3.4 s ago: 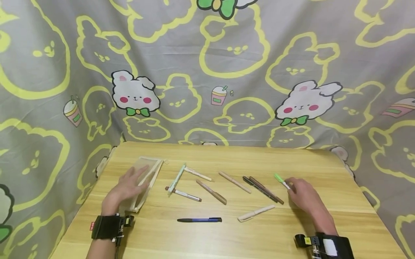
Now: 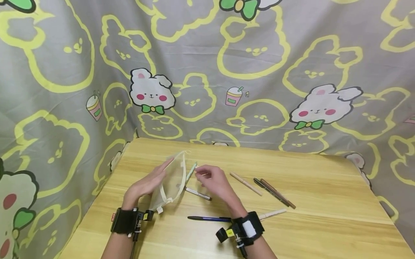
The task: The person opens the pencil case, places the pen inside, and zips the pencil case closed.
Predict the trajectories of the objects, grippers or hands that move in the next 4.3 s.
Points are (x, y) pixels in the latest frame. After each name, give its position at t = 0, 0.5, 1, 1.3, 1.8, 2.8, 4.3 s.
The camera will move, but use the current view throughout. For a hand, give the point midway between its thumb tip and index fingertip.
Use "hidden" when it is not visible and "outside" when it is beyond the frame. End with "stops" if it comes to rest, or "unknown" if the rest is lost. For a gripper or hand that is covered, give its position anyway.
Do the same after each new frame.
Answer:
dark brown pen: (278, 193) (278, 193) (278, 193) (268, 184) (273, 182) (232, 179) (174, 179)
right hand: (200, 174) (254, 167) (277, 183) (277, 186) (280, 182) (238, 172) (184, 170)

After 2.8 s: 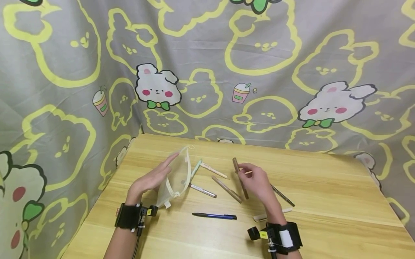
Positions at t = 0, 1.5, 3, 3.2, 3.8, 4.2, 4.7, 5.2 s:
dark brown pen: (241, 178) (181, 176) (169, 174) stops
black pen: (282, 195) (282, 195) (282, 195) (279, 188) (283, 181) (282, 178) (277, 177) (271, 173)
left hand: (179, 160) (179, 159) (170, 157) (170, 156) (171, 158) stops
right hand: (244, 170) (189, 167) (282, 182) (281, 187) (282, 184) (279, 179) (275, 174) (265, 170)

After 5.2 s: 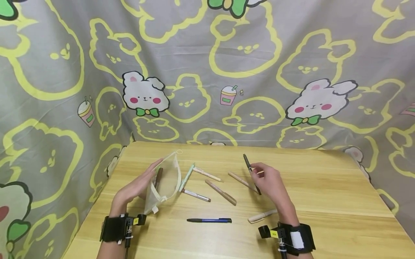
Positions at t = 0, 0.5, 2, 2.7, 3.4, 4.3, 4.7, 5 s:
black pen: (252, 174) (234, 177) (189, 176) (162, 180) stops
blue ballpoint pen: (209, 220) (209, 220) (209, 220) (209, 220) (209, 220) (205, 221) (204, 220) (202, 217)
right hand: (256, 170) (238, 174) (194, 176) (172, 175) (199, 197) (215, 221) (217, 221) (214, 219)

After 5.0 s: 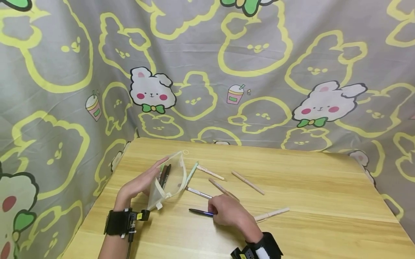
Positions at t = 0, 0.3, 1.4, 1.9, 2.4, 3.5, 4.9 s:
blue ballpoint pen: (210, 214) (209, 209) (199, 189) (190, 178) (179, 174) (169, 179) (169, 178)
right hand: (218, 218) (217, 214) (207, 194) (194, 179) (183, 174) (206, 191) (267, 216)

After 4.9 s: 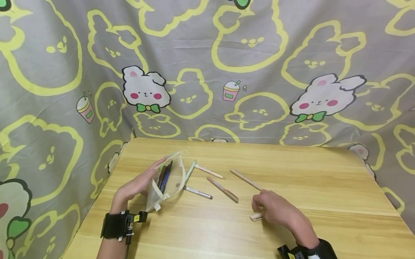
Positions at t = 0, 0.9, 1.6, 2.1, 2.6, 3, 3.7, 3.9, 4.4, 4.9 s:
cream pen with clip: (261, 215) (261, 211) (252, 199) (238, 195) (225, 184) (207, 178) (184, 177) (180, 176) (168, 179) (168, 179)
right hand: (265, 215) (264, 211) (254, 199) (242, 195) (228, 185) (210, 178) (185, 171) (182, 171) (187, 170) (219, 169)

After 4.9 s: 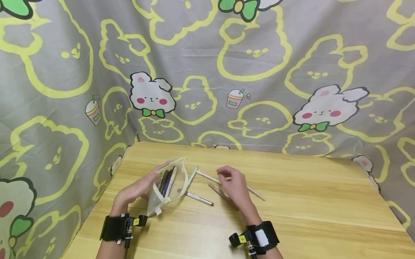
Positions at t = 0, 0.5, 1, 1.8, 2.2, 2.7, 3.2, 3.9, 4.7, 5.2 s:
pinkish tan pen: (254, 192) (254, 192) (252, 189) (249, 187) (239, 185) (227, 185) (212, 179) (194, 179) (170, 179) (168, 179)
right hand: (222, 175) (249, 180) (255, 191) (250, 189) (239, 188) (229, 189) (214, 185) (197, 184) (184, 179) (214, 173)

